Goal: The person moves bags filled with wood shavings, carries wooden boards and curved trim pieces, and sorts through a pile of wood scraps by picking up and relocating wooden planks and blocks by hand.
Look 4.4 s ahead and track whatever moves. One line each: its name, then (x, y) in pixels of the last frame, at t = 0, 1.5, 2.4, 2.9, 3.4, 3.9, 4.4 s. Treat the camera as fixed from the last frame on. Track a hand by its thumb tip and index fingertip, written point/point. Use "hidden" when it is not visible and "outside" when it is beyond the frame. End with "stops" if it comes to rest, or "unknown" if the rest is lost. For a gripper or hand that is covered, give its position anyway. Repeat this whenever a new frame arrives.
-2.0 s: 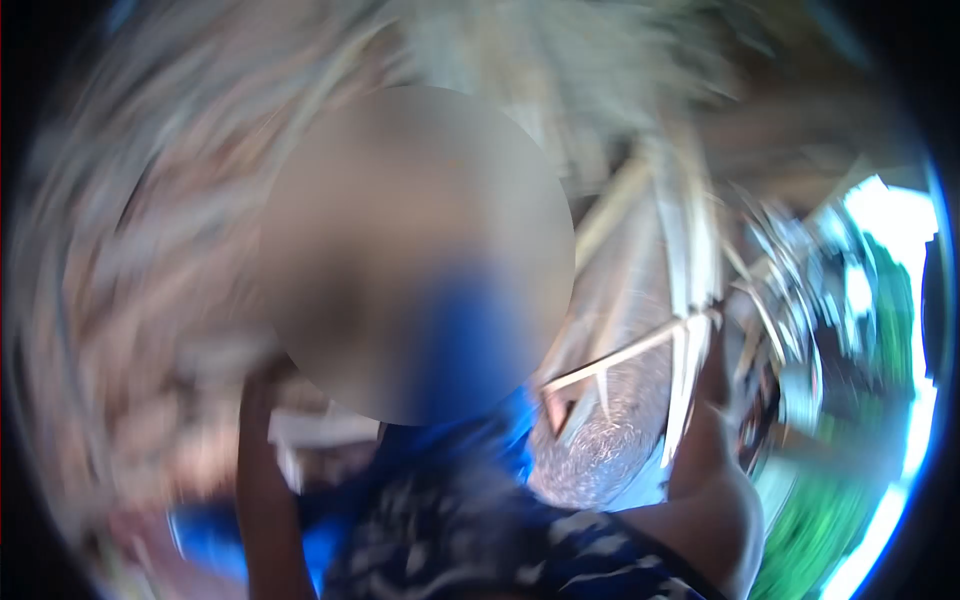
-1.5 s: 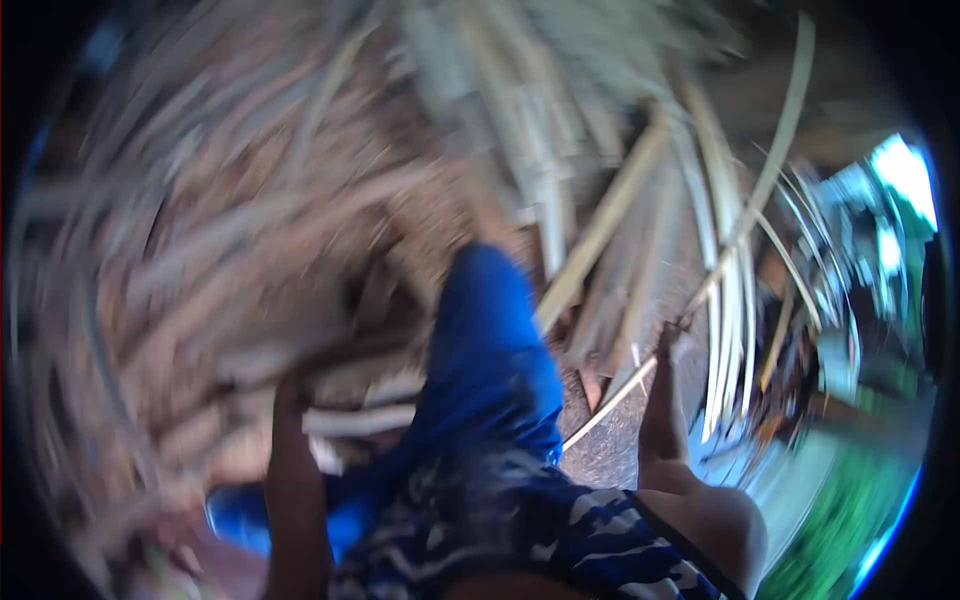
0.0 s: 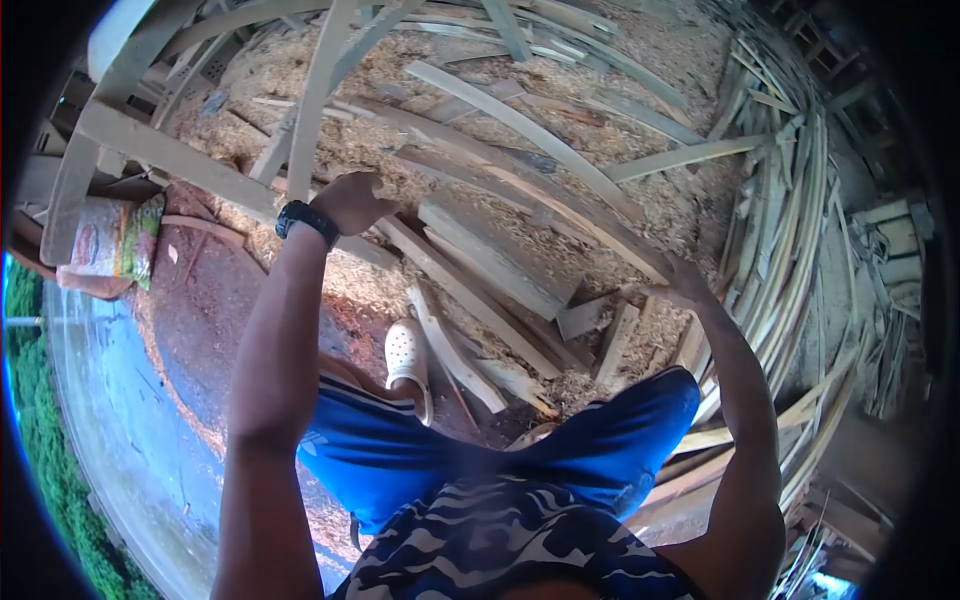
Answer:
long reddish-brown plank: (518, 175) (799, 451) stops
blue-grey vase-shaped board: (537, 165) hidden (480, 149) (439, 146) (627, 171) (737, 231) (793, 178)
left hand: (395, 205)/(373, 185) (455, 205)/(460, 200) (319, 105)/(299, 87) (319, 103)/(299, 85) (320, 105)/(299, 85) (318, 104)/(299, 83) (321, 103)/(304, 93)
right hand: (656, 290)/(667, 262) (672, 532)/(674, 536) (517, 170)/(517, 142) (511, 178)/(513, 153) (660, 251)/(680, 231) (714, 282)/(713, 277) (784, 167)/(782, 167)

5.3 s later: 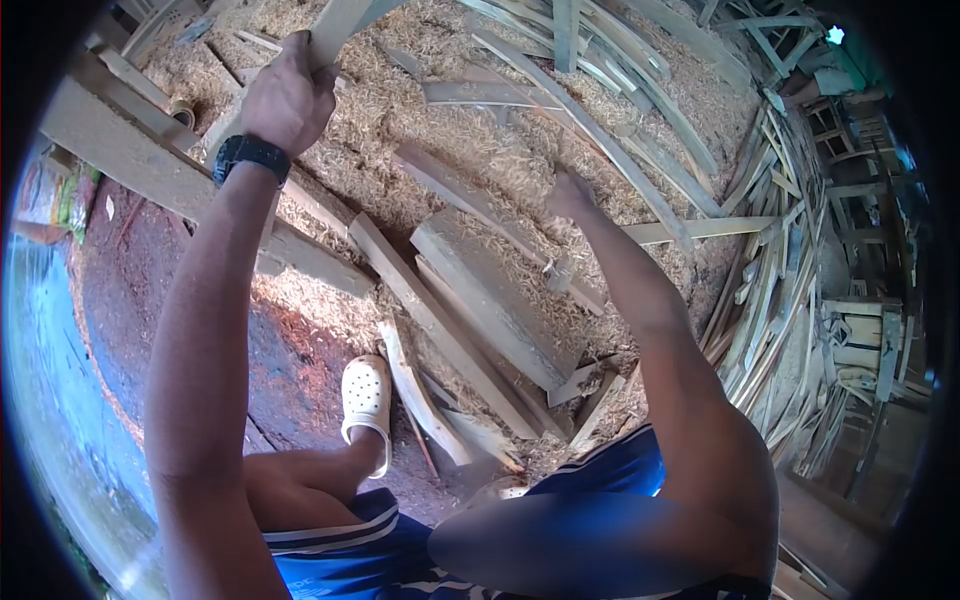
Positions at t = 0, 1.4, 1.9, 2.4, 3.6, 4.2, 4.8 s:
dusty flat shaped board: (533, 172) (688, 297) hidden hidden hidden hidden hidden
grey curved flat plank: (593, 129) (593, 129) (593, 129) hidden (582, 143) (500, 238) (491, 219)
left hand: (329, 63)/(307, 39) (284, 77)/(270, 48) unknown
right hand: (559, 199)/(563, 171) (683, 321)/(673, 308) unknown

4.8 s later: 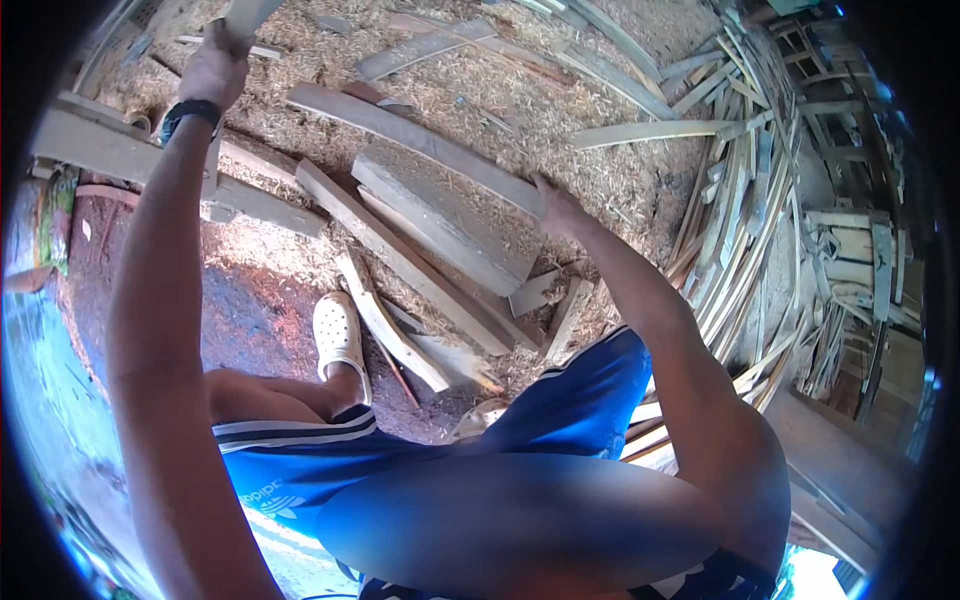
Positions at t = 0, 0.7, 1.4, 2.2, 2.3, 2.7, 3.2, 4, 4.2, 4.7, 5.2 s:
grey curved flat plank: (425, 141) (452, 146) (587, 175) (664, 460) stops
wide thick pale wood block: (446, 219) (446, 219) (446, 219) (446, 219) (446, 219) (446, 219) (443, 173) (456, 199) (395, 258) (217, 380) (184, 318)
thick yellowish tapered wood block: (425, 247) (425, 247) (425, 247) (425, 247) (425, 247) (425, 247) (425, 247) (425, 247) (425, 247) (418, 240) (437, 222)
left hand: (247, 35)/(226, 29) (247, 35)/(224, 24) (235, 40)/(220, 25) (241, 42)/(222, 26) (228, 66)/(211, 43) (249, 37)/(224, 35) (239, 37)/(225, 25) (320, 173)/(317, 92) (337, 300)/(348, 203) (201, 406)/(186, 399) (191, 327)/(182, 322)
right hand: (549, 228)/(537, 179) (495, 229)/(521, 177) (655, 282)/(677, 252) (704, 424)/(712, 440) (719, 373)/(737, 381) (467, 228)/(476, 171) (442, 209)/(450, 151) (543, 249)/(543, 195) (455, 298)/(442, 245) (345, 271)/(329, 225) (428, 262)/(445, 209)

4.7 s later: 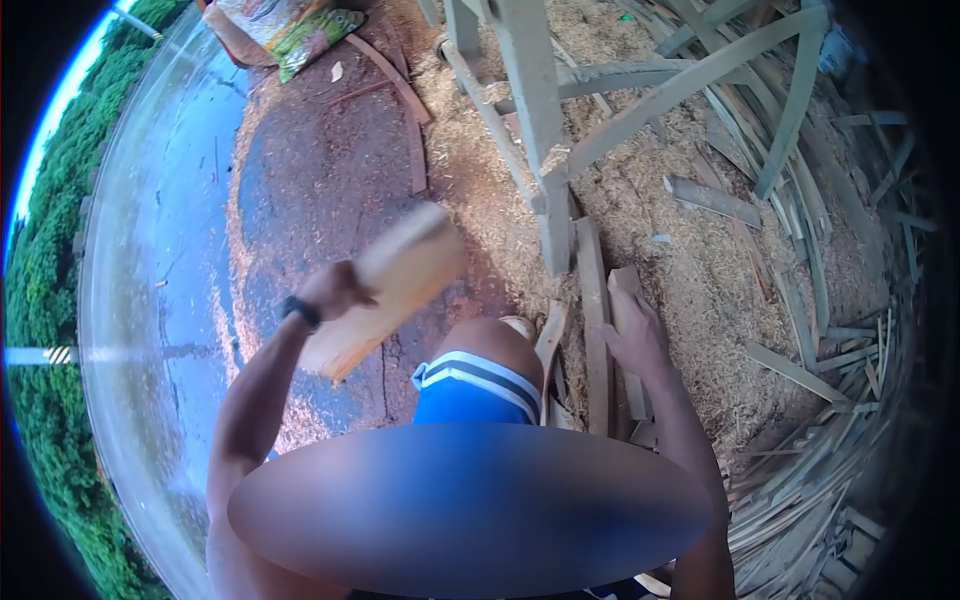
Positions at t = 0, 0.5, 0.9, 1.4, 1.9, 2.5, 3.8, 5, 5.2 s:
wide thick pale wood block: (382, 292) (385, 221) (388, 217) (388, 217) (388, 217) (388, 217) (388, 217) hidden hidden
thick yellowish tapered wood block: (631, 342) (628, 334) (632, 355) (647, 384) (699, 377) (780, 561) outside outside outside
pair of long curved wood beams: (594, 330) (594, 330) (594, 330) (589, 332) (632, 321) (721, 491) hidden hidden hidden
left hand: (372, 302)/(357, 282) (402, 237)/(391, 225) (613, 337)/(590, 339) (601, 343)/(587, 338) (646, 333)/(650, 331) (738, 502)/(739, 491) unknown
right hand: (604, 329)/(617, 292) (618, 360)/(653, 334) (643, 379)/(676, 351) (654, 415)/(650, 404) (714, 423)/(722, 384) outside/(798, 587) outside outside outside

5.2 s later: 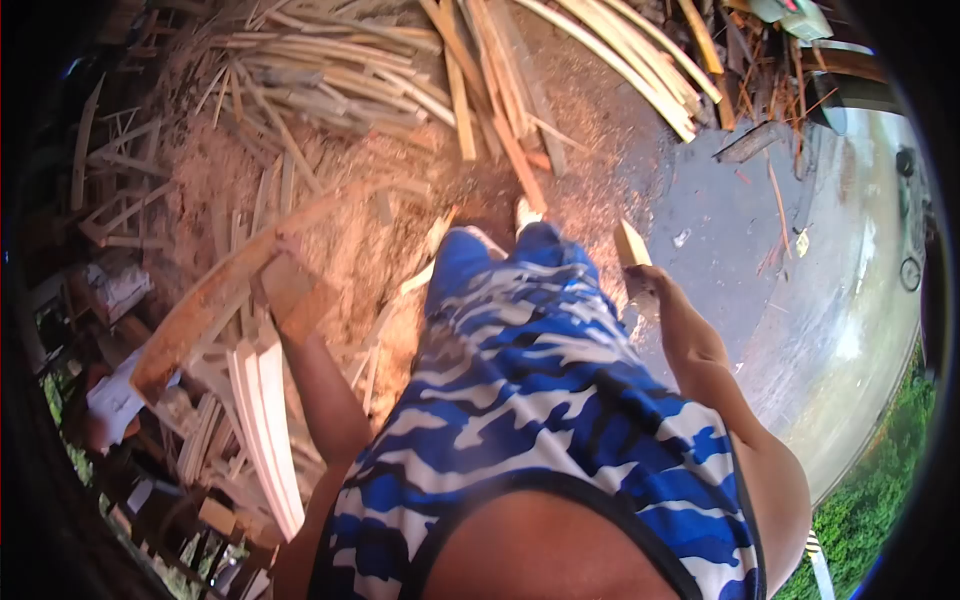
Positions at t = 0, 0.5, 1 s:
thick yellowish tapered wood block: (636, 267) (562, 139) (552, 99)
pair of long curved wood beams: (270, 258) (246, 249) (229, 243)
left hand: (260, 255)/(286, 230) (240, 240)/(259, 222) (234, 213)/(250, 200)
right hand: (623, 267)/(628, 276) (563, 173)/(592, 142) (543, 111)/(563, 110)

